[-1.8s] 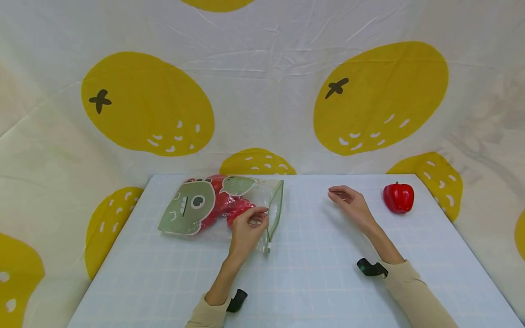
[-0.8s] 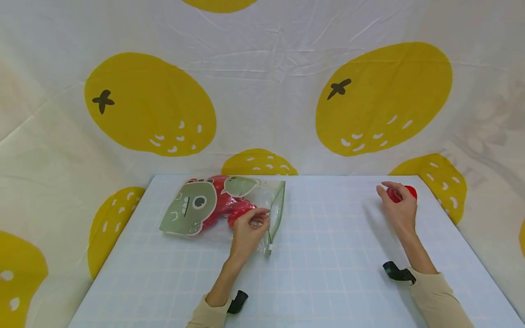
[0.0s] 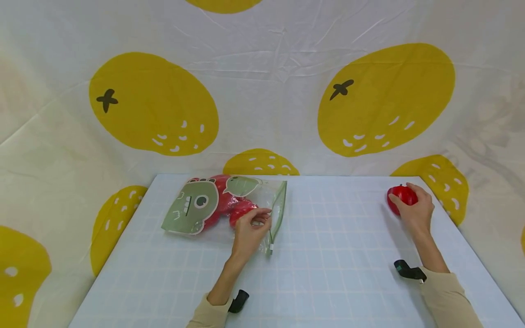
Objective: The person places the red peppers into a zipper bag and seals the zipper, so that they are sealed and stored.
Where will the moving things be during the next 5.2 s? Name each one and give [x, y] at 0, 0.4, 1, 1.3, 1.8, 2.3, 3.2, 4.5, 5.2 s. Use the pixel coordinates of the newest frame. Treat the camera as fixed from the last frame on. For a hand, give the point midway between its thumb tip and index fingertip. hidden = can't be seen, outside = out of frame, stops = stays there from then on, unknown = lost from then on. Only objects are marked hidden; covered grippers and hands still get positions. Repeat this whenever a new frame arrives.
red bell pepper: [402, 199] [403, 199] [398, 199] [387, 200] [371, 199] [354, 199] [318, 202] [280, 207] [270, 203]
right hand: [406, 191] [410, 194] [408, 195] [399, 195] [381, 194] [363, 196] [325, 200] [284, 202] [277, 200]

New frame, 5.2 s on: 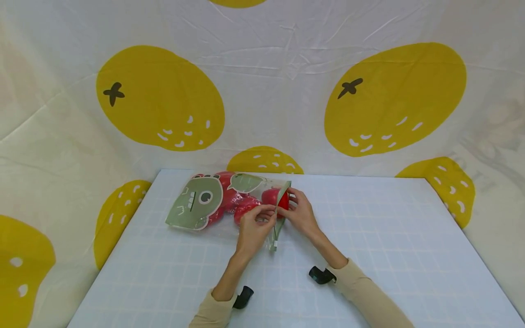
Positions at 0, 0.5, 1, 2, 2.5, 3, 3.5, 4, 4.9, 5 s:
red bell pepper: [276, 201] [265, 196] [263, 193] [254, 190] stops
left hand: [275, 214] [275, 213] [275, 214] [277, 213] [276, 214] [276, 217] [271, 229] [265, 243] [272, 261] [273, 260]
right hand: [281, 199] [276, 202] [272, 198] [272, 201] [279, 201] [292, 206] [300, 217] [300, 231] [280, 248] [278, 248]

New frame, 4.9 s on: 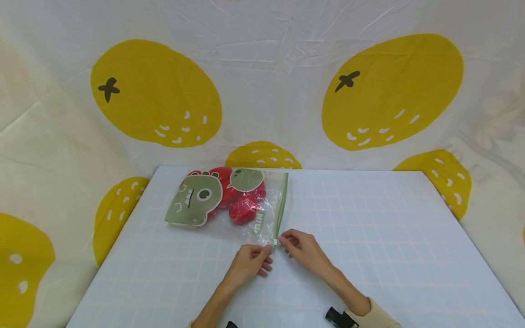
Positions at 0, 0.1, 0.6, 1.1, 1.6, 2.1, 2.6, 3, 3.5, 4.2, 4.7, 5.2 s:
right hand: [278, 243] [277, 243] [273, 243] [274, 243] [275, 237] [277, 228] [278, 222] [279, 213] [280, 205] [281, 197] [283, 188] [284, 178]

